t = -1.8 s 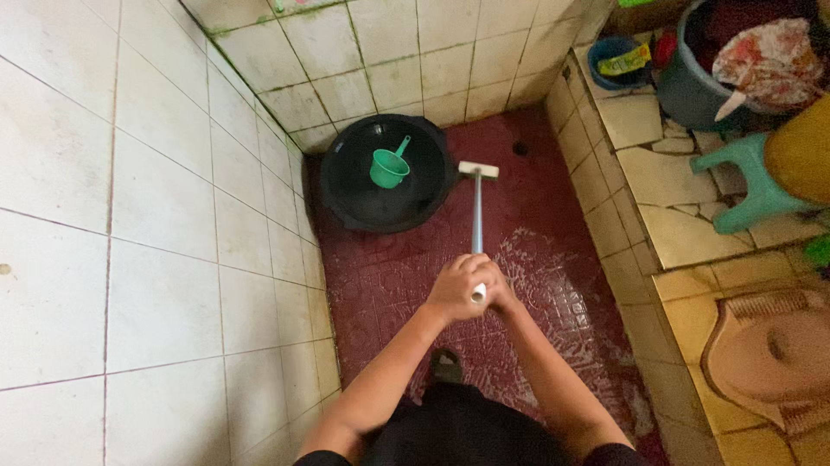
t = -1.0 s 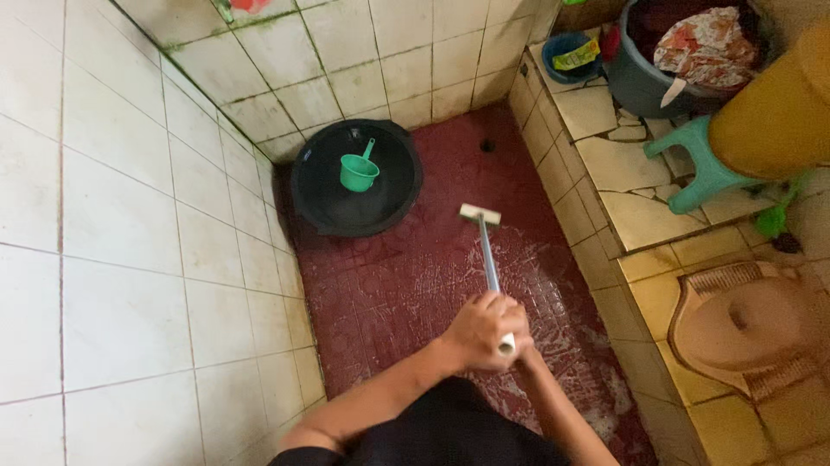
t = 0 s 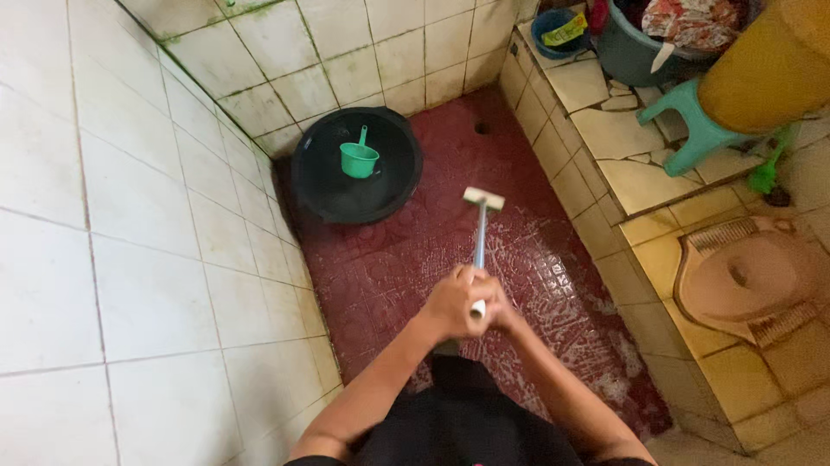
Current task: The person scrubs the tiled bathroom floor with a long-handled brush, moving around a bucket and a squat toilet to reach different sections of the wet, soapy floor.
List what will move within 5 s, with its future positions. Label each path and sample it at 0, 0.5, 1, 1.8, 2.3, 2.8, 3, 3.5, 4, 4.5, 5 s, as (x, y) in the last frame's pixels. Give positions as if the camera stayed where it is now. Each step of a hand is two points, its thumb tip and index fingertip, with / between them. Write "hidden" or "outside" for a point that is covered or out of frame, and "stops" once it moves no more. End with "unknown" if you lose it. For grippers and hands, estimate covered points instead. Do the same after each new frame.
long-handled scrub brush: (480, 243) (451, 299) (454, 339) (518, 372) (586, 315) (621, 272) (632, 302) (620, 248) (608, 242) (594, 233) (570, 220)
left hand: (491, 311)/(490, 300) (467, 376)/(465, 364) (473, 439)/(461, 426) outside/(532, 465) (644, 400)/(638, 396) (681, 354)/(675, 344) (721, 383)/(704, 372) (679, 322)/(669, 312) (660, 311)/(653, 305) (642, 306)/(635, 301) (605, 279)/(598, 270)
right hand: (460, 300)/(461, 297) (437, 359)/(435, 344) (444, 378)/(439, 378) (498, 416)/(495, 410) (570, 367)/(566, 359) (606, 335)/(600, 323) (621, 366)/(614, 352) (600, 319)/(596, 308) (593, 309)/(592, 300) (572, 293)/(571, 293) (548, 279)/(552, 276)

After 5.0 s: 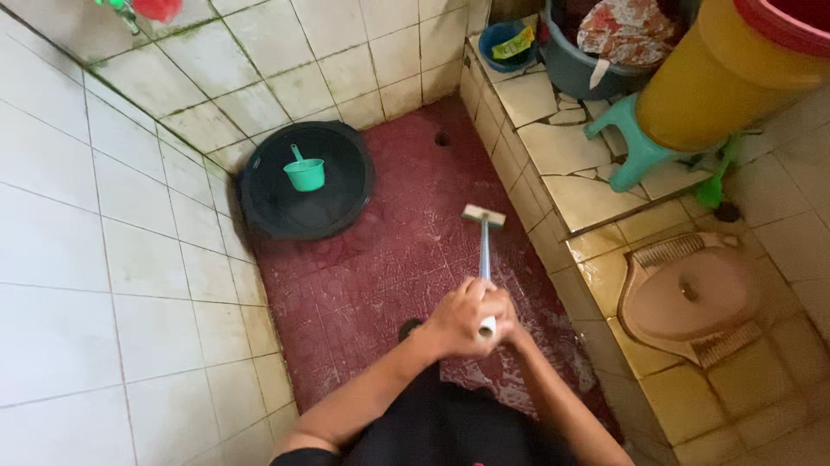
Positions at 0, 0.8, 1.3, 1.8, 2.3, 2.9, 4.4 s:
long-handled scrub brush: (485, 259) (442, 184) (448, 186) (442, 221) (440, 243) (459, 343) (492, 421)
left hand: (502, 329)/(497, 319) (453, 252)/(445, 247) (454, 249)/(454, 243) (452, 293)/(446, 285) (450, 318)/(447, 304) (480, 458)/(471, 441) outside
right hand: (471, 316)/(476, 313) (428, 256)/(428, 251) (428, 240)/(428, 239) (426, 281)/(427, 281) (431, 286)/(431, 281) (451, 386)/(446, 379) outside/(461, 449)

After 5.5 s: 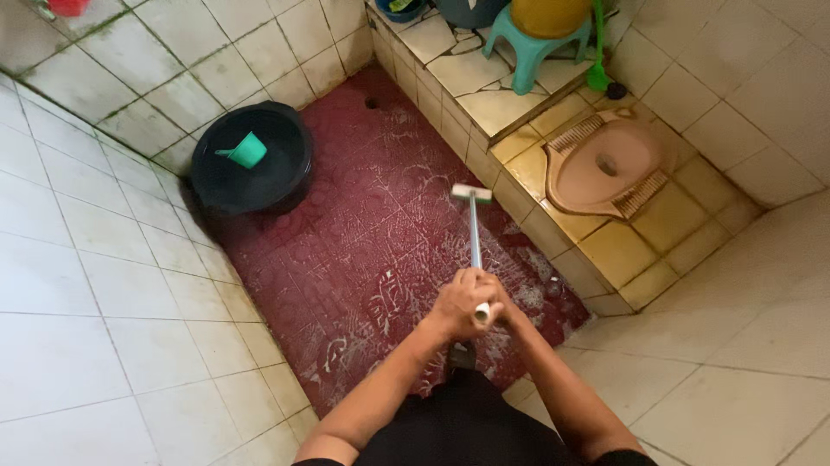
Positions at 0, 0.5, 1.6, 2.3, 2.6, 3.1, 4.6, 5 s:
long-handled scrub brush: (475, 242) (481, 239) (447, 209) (396, 154) (371, 126) (323, 119) (289, 85) (287, 67)
left hand: (497, 309)/(490, 302) (506, 305)/(495, 299) (480, 268)/(474, 265) (441, 195)/(424, 194) (392, 173)/(393, 171) (358, 157)/(358, 159) (329, 101)/(322, 97) (321, 75)/(308, 73)
right hand: (462, 293)/(461, 293) (470, 292)/(469, 292) (451, 254)/(444, 255) (418, 211)/(417, 196) (380, 192)/(377, 176) (344, 178)/(339, 171) (331, 144)/(322, 134) (327, 133)/(316, 116)

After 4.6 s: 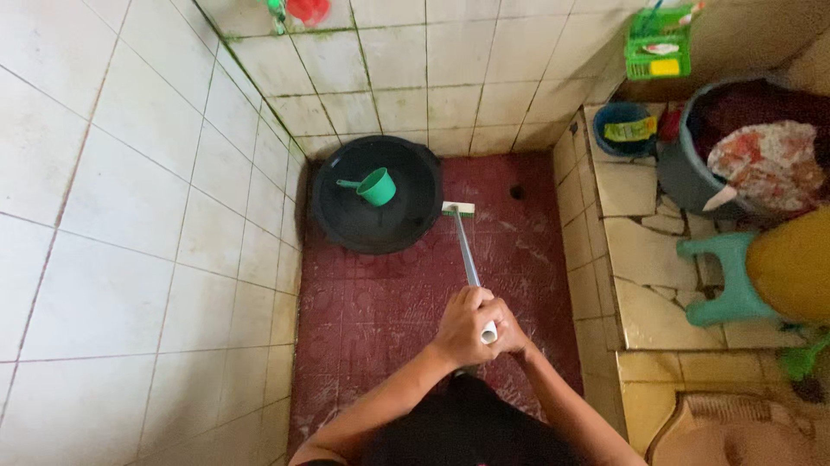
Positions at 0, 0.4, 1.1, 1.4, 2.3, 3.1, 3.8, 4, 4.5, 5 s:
long-handled scrub brush: (467, 258) (474, 215) (527, 245) (532, 207) (559, 242) (557, 208) (545, 197) (546, 224) (544, 249) (577, 263)
left hand: (499, 329)/(495, 320) (505, 269)/(494, 257) (555, 314)/(565, 290) (547, 268)/(552, 253) (574, 315)/(578, 293) (570, 274)/(574, 258) (578, 260)/(584, 234) (589, 297)/(594, 271) (580, 329)/(589, 311) (605, 337)/(617, 321)
right hand: (469, 333)/(466, 312) (469, 286)/(469, 262) (516, 320)/(514, 294) (511, 280)/(508, 256) (534, 323)/(535, 295) (536, 281)/(542, 242) (550, 257)/(548, 237) (558, 280)/(565, 266) (549, 295)/(543, 279) (567, 307)/(558, 288)

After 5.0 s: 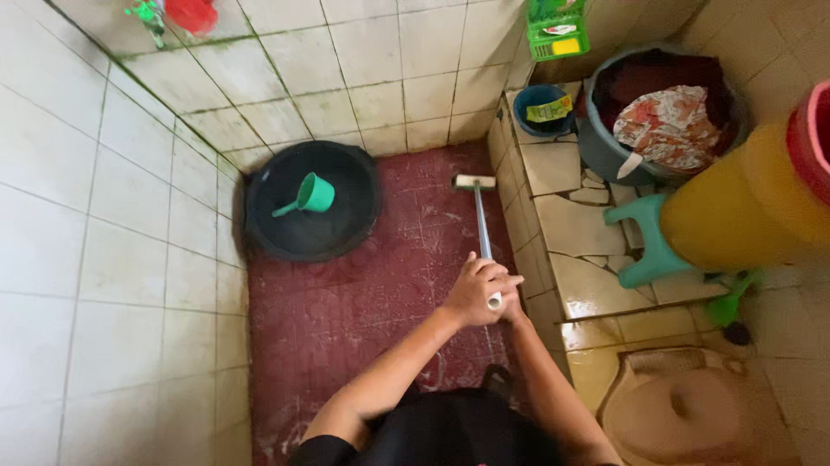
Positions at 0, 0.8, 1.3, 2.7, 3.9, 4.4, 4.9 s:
long-handled scrub brush: (484, 233) (546, 253) (540, 228) (526, 167) (535, 214) (542, 267) (550, 334)
left hand: (510, 299)/(519, 282) (601, 323)/(609, 307) (587, 294)/(594, 277) (571, 219)/(574, 201) (584, 274)/(587, 252) (596, 344)/(608, 320) (607, 423)/(618, 398)
right hand: (484, 277)/(476, 260) (540, 309)/(536, 291) (534, 281)/(532, 261) (524, 233)/(524, 209) (524, 281)/(521, 263) (546, 305)/(532, 301) (545, 368)/(537, 358)

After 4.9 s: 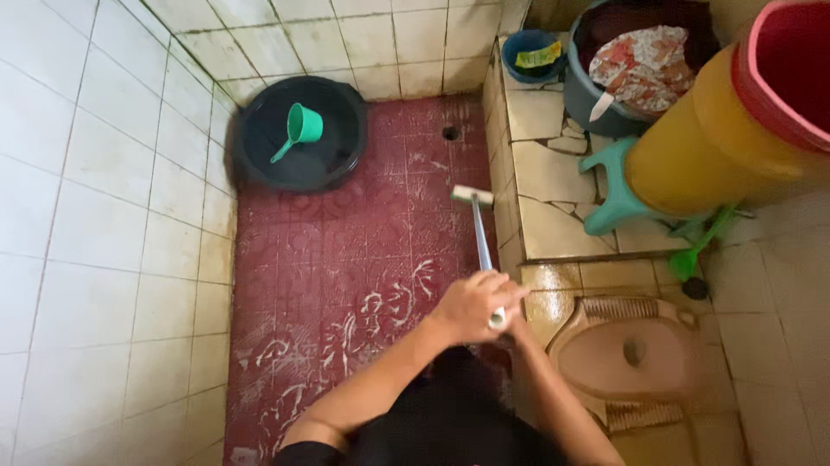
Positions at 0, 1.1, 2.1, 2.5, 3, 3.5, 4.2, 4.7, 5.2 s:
long-handled scrub brush: (482, 243) (480, 297) (470, 298) (479, 236) (493, 188) (495, 153) (490, 116) (504, 128) (483, 119)
left hand: (512, 312)/(525, 290) (507, 381)/(520, 359) (511, 410)/(510, 319) (510, 304)/(507, 272) (533, 251)/(533, 229) (548, 203)/(541, 198) (526, 165)/(519, 161) (543, 169)/(539, 170) (515, 165)/(512, 169)
right hand: (482, 284)/(478, 277) (473, 332)/(472, 318) (505, 368)/(495, 360) (493, 295)/(488, 303) (521, 237)/(512, 246) (526, 204)/(513, 218) (509, 169)/(503, 186) (528, 168)/(515, 187) (498, 173)/(494, 190)

